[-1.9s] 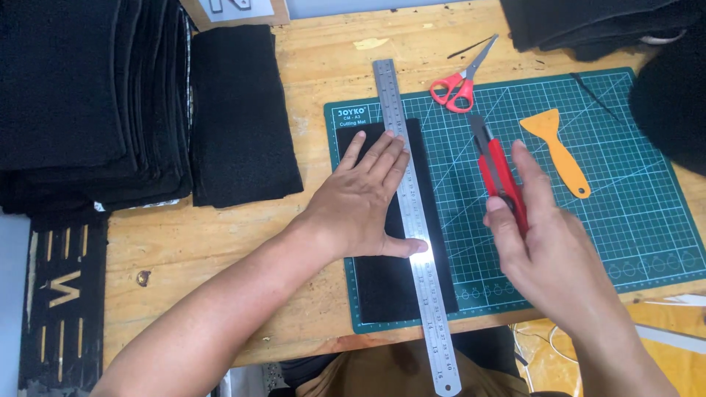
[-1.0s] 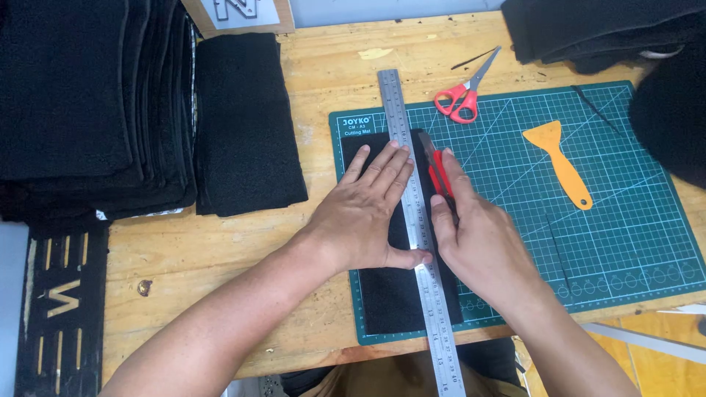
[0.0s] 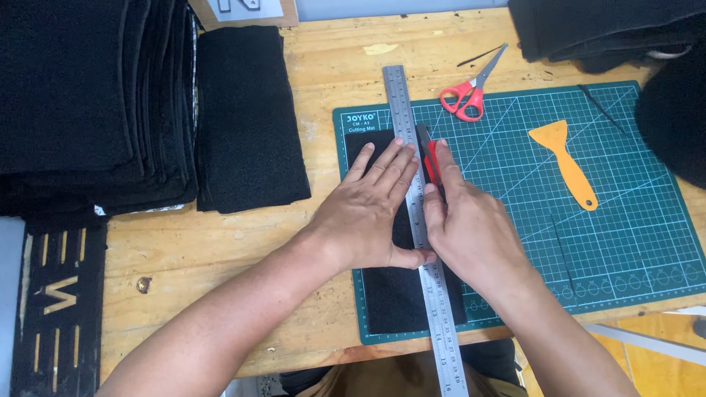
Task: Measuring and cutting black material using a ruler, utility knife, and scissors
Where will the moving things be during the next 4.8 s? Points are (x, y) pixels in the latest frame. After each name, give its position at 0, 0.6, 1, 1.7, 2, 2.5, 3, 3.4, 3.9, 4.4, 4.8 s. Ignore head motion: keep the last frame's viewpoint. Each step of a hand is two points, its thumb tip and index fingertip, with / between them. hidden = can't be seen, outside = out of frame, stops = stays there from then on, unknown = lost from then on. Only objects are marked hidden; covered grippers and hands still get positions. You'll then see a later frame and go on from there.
red utility knife: (432, 168) (427, 168) (424, 169) (426, 174) (425, 178) (429, 197) (434, 223) (439, 245) (445, 270) (456, 328) (428, 343)
right hand: (428, 189)/(439, 141) (423, 184)/(432, 137) (420, 186)/(429, 136) (421, 197)/(428, 142) (422, 205)/(428, 148) (424, 226)/(432, 167) (429, 256)/(436, 193) (434, 280)/(441, 214) (441, 312)/(449, 243) (453, 364)/(475, 311) (426, 379)/(438, 340)

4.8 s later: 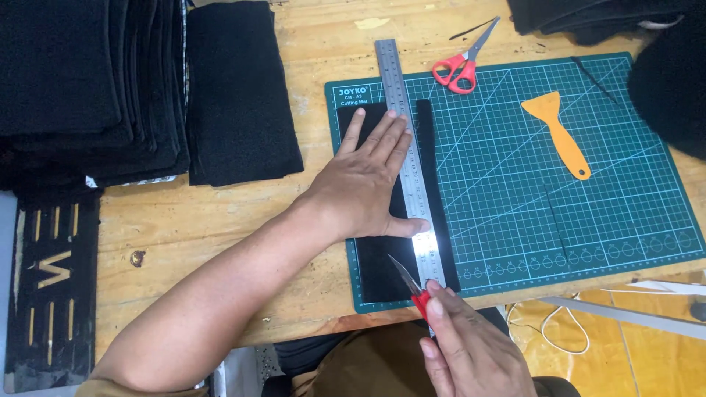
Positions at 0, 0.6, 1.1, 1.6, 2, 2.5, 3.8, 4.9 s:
red utility knife: (425, 305) (424, 304) (425, 305) (432, 305) (465, 233) (439, 217) (433, 230) (444, 280)
left hand: (429, 230)/(411, 131) (425, 227)/(417, 153) (425, 229)/(416, 178) (434, 271)/(415, 173) (436, 268)/(419, 169) (432, 269)/(418, 172) stops
right hand: (423, 342)/(434, 300) (426, 340)/(434, 299) (427, 342)/(434, 297) (435, 341)/(445, 294) (460, 270)/(474, 202) (438, 248)/(448, 189) (435, 273)/(440, 209) (447, 326)/(453, 264)

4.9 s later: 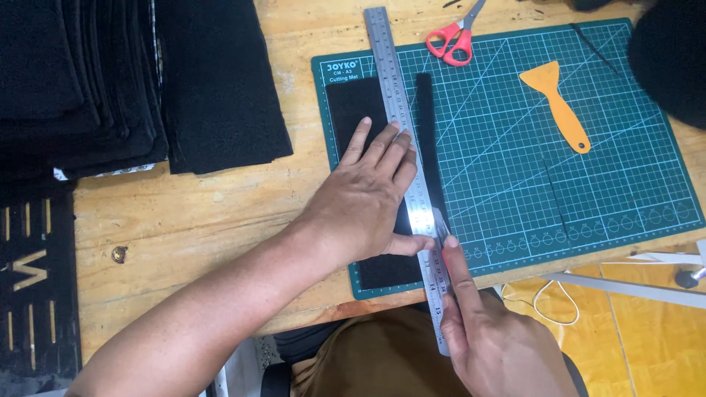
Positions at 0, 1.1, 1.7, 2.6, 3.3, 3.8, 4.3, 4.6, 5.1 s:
red utility knife: (446, 262) (461, 314) (466, 332) (547, 210) (609, 107) (623, 106) stops
steel ruler: (414, 180) (416, 178) (417, 177) (410, 180) (410, 181) (410, 181) (462, 155) stops
black rectangular fabric piece: (387, 183) (387, 183) (387, 183) (380, 180) (376, 182) (374, 180) (377, 156) (382, 160) (398, 163)
thin black fabric strip: (432, 173) (432, 173) (432, 173) (501, 139) (528, 103) (528, 95) stops
left hand: (435, 250)/(415, 155) (434, 248)/(414, 149) (435, 247)/(413, 148) (421, 245)/(415, 148) (381, 130)/(356, 78) (376, 110)/(364, 68) (339, 64)/(336, 41) (349, 64)/(345, 35) (359, 86)/(362, 66)
right hand: (448, 309)/(454, 246) (466, 361)/(471, 303) (478, 374)/(477, 321) (539, 245)/(577, 179) (609, 132)/(622, 82) (445, 157)/(434, 106) (454, 150)/(438, 112) (422, 121)/(408, 97) (435, 111)/(424, 101)

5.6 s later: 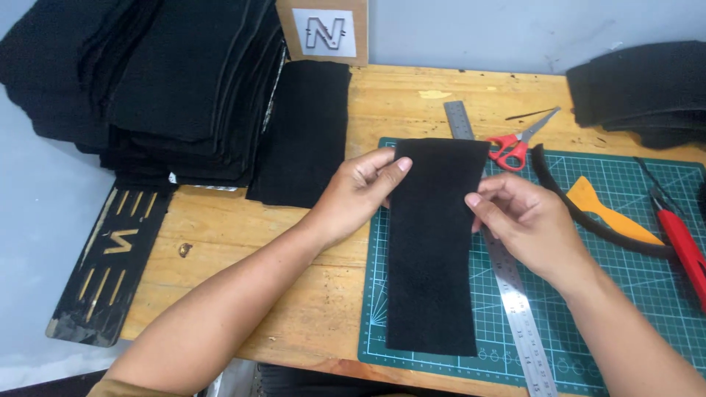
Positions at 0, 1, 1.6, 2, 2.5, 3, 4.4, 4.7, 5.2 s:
black rectangular fabric piece: (431, 243) (415, 155) (407, 142) (398, 139) (401, 138) (411, 157) (409, 269) (396, 269) (398, 266)
red-handled scissors: (518, 140) (518, 140) (518, 140) (518, 140) (518, 140) (518, 140) (516, 140) (518, 156) (518, 162)
left hand: (403, 164)/(391, 176) (387, 143)/(386, 148) (377, 135)/(382, 126) (370, 130)/(374, 126) (373, 133)/(377, 128) (377, 146)/(384, 140) (407, 185)/(418, 175) (399, 183)/(416, 164) (409, 176)/(417, 161)
right hand: (472, 201)/(472, 201) (478, 216)/(458, 197) (468, 212)/(452, 205) (471, 212)/(451, 207) (461, 226)/(450, 211) (465, 232)/(451, 219) (505, 180)/(499, 159) (497, 183)/(501, 167) (499, 182)/(516, 177)

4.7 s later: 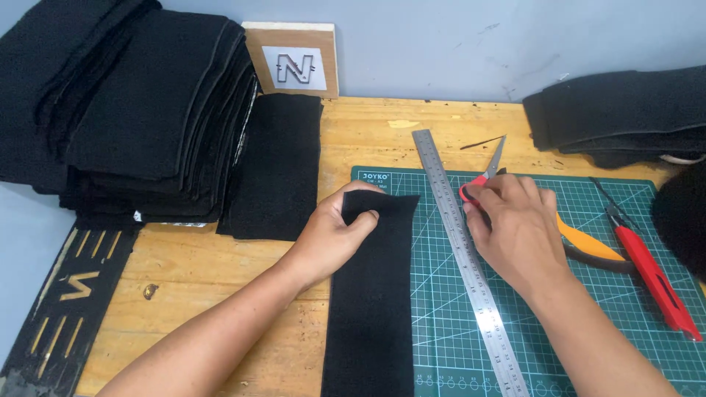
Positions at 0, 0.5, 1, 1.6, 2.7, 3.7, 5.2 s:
black rectangular fabric piece: (372, 300) (374, 297) (372, 296) (370, 298) (386, 309) (370, 296) (372, 299)
red-handled scissors: (485, 180) (485, 184) (493, 185) (516, 182) (460, 222) (431, 243) (421, 248)
left hand: (371, 212)/(386, 194) (379, 206)/(387, 190) (392, 209)/(379, 206) (386, 204)/(390, 193) (411, 232)/(410, 229) (388, 207)/(380, 205) (396, 215)/(386, 213)
right hand: (466, 208)/(469, 192) (468, 206)/(483, 201) (486, 203)/(503, 179) (512, 191)/(519, 190) (427, 239)/(430, 240) (437, 286)/(418, 239) (426, 294)/(413, 253)

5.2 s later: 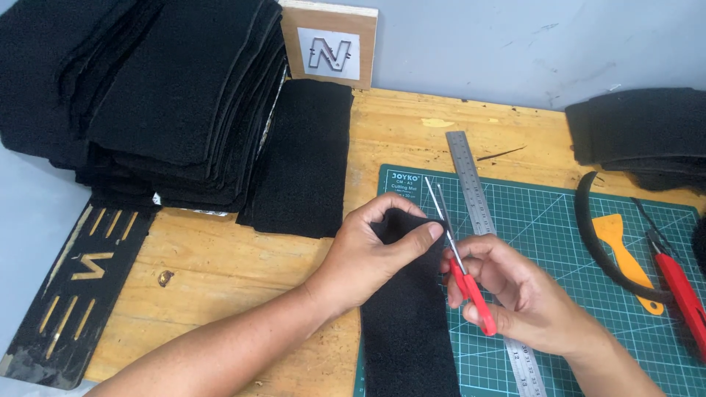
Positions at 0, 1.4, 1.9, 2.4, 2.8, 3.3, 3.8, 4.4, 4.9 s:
black rectangular fabric piece: (405, 314) (397, 320) (397, 318) (396, 319) (396, 319) (395, 320) (395, 320) (394, 322) (388, 323)
left hand: (437, 227)/(425, 223) (435, 237)/(433, 239) (433, 238)/(438, 236) (435, 238)/(430, 242) (436, 237)/(434, 239) (435, 235)/(431, 239) (437, 236)/(433, 240) (439, 239)/(431, 244) (442, 245)/(433, 249)
right hand: (464, 315)/(450, 267) (464, 309)/(456, 256) (466, 306)/(456, 254) (457, 314)/(452, 259) (461, 324)/(452, 267) (463, 321)/(447, 270) (455, 320)/(447, 272) (457, 322)/(449, 277) (462, 322)/(454, 283)

